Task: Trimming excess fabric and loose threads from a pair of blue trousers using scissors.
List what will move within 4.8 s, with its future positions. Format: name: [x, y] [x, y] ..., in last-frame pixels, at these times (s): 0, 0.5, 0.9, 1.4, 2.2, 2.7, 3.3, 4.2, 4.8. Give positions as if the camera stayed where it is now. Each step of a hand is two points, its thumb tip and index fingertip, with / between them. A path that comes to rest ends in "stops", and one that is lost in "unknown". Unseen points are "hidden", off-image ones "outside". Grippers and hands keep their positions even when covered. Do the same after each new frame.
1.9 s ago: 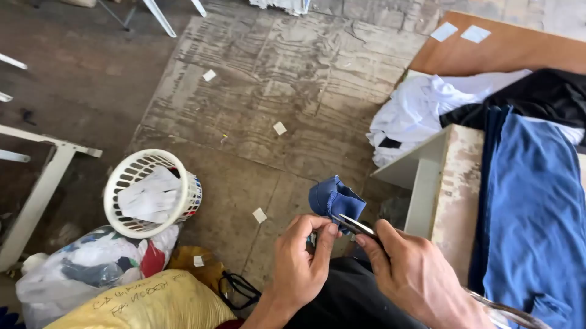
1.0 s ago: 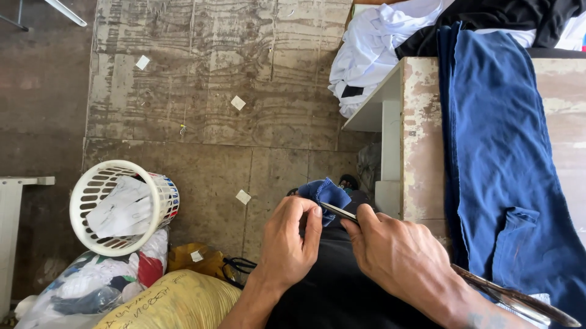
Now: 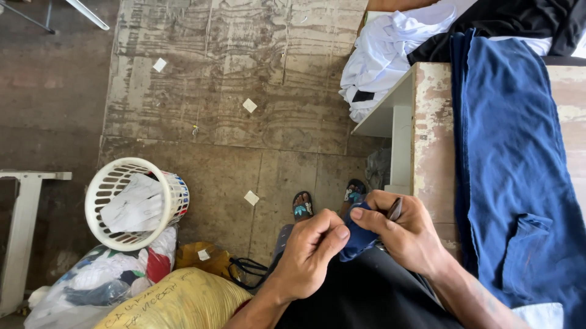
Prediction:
blue fabric cuff strip: [357, 236] [352, 204] [350, 215] [364, 202] [341, 191] [346, 191] [362, 195] [374, 244] [354, 203]
large metal scissors: [396, 215] [415, 231] [414, 232] [418, 230] [444, 268] [459, 269] [453, 273] [438, 253] [430, 237]
left hand: [344, 228]/[339, 244] [328, 209]/[349, 210] [355, 221]/[351, 224] [362, 227]/[354, 221] [357, 229]/[352, 230] [360, 228]/[355, 230] [360, 233]/[354, 236] [359, 237]/[349, 262] [351, 215]/[348, 220]
right hand: [354, 211]/[389, 225] [367, 225]/[365, 224] [365, 218]/[374, 233] [374, 218]/[382, 229] [385, 247]/[406, 261] [382, 242]/[410, 248] [376, 243]/[400, 248] [386, 243]/[401, 256] [432, 223]/[401, 239]

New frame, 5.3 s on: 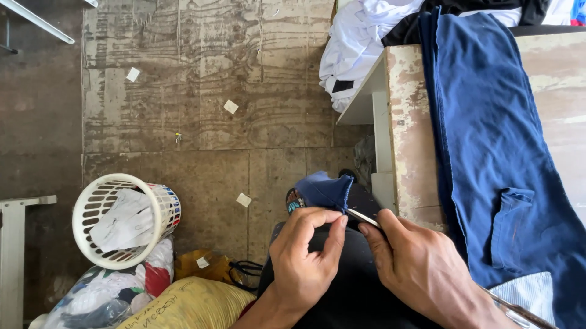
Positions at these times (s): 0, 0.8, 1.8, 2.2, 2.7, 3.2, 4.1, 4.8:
blue fabric cuff strip: [326, 192] [342, 196] [338, 196] [329, 208] [330, 204] [320, 198] [325, 189] [337, 192]
large metal scissors: [430, 260] [404, 251] [393, 211] [393, 220] [406, 234] [422, 260] [433, 262] [423, 259]
left hand: [342, 218]/[337, 216] [333, 212]/[337, 216] [338, 225]/[330, 240] [312, 225]/[312, 234] [325, 216]/[327, 217] [339, 220]/[337, 221] [346, 219]/[343, 220] [345, 217]/[344, 217]
right hand: [364, 232]/[385, 241] [355, 229]/[374, 240] [347, 212]/[363, 224] [342, 218]/[361, 230] [388, 210]/[376, 241] [363, 238]/[389, 244] [359, 236]/[386, 241] [364, 238]/[391, 241]

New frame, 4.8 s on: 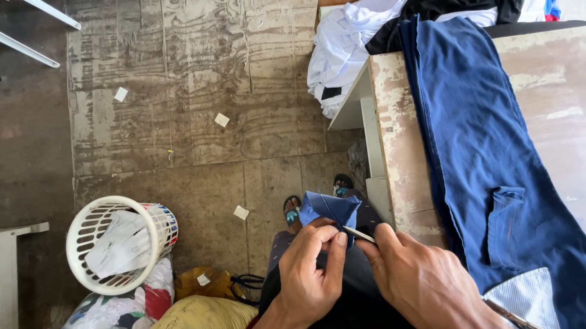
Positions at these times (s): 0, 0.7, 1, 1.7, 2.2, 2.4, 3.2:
blue fabric cuff strip: [330, 211] [326, 208] [364, 234] [349, 249] [346, 244] stops
large metal scissors: [421, 270] [433, 268] [420, 269] [412, 247] [411, 241] [419, 260] [460, 266]
left hand: [340, 236]/[339, 236] [344, 232]/[341, 230] [359, 246]/[357, 254] [341, 260]/[340, 283] [340, 232]/[329, 256] [338, 230]/[326, 252] [343, 231]/[330, 250]
right hand: [362, 252]/[388, 252] [359, 241]/[385, 243] [372, 235]/[387, 261] [366, 245]/[369, 249] [363, 245]/[359, 219] [420, 230]/[407, 267] [369, 251]/[398, 251]

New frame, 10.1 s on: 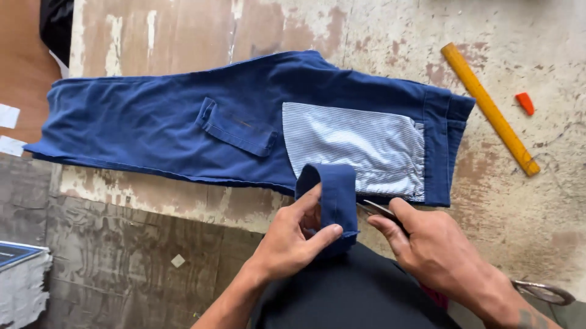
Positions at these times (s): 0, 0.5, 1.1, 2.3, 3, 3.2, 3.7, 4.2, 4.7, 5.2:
blue fabric cuff strip: [331, 205] [341, 218] [333, 195] [340, 211] [326, 185] [336, 193] [352, 213] [344, 218] [347, 205] [345, 208]
large metal scissors: [453, 256] [452, 251] [440, 224] [448, 255] [450, 247] [400, 222] [391, 223] [426, 230] [452, 276] [453, 279]
left hand: [339, 231]/[340, 186] [342, 228]/[354, 214] [347, 219]/[330, 223] [343, 221]/[349, 210] [335, 213]/[312, 156] [352, 221]/[326, 154] [348, 222]/[335, 227] [332, 227]/[330, 240] [344, 228]/[346, 232] [346, 231]/[344, 239]
right hand: [373, 227]/[402, 231] [355, 230]/[381, 228] [357, 205]/[374, 212] [354, 229]/[377, 230] [367, 219]/[383, 214] [355, 217]/[357, 201] [353, 216]/[392, 222] [410, 215]/[397, 204] [361, 241]/[386, 242] [356, 243]/[385, 245]

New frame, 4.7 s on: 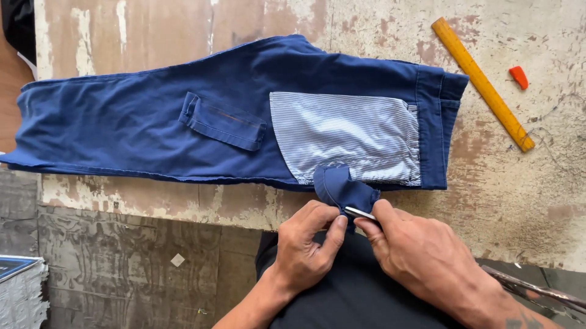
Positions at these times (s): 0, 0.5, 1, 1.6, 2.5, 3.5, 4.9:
blue fabric cuff strip: [343, 194] [341, 197] [338, 201] [341, 203] [356, 196] [352, 222] [344, 203]
large metal scissors: [453, 259] [454, 261] [445, 268] [453, 263] [415, 224] [407, 233] [399, 238]
left hand: [341, 218]/[343, 221] [343, 220]/[342, 229] [342, 227]/[339, 236] [342, 228]/[337, 237] [350, 228]/[336, 221] [340, 232]/[329, 233] [350, 242]/[334, 242]
right hand: [359, 229]/[384, 228] [355, 231]/[383, 231] [356, 235]/[378, 236] [362, 230]/[384, 233] [363, 220]/[398, 228] [366, 224]/[398, 238] [354, 229]/[379, 244]

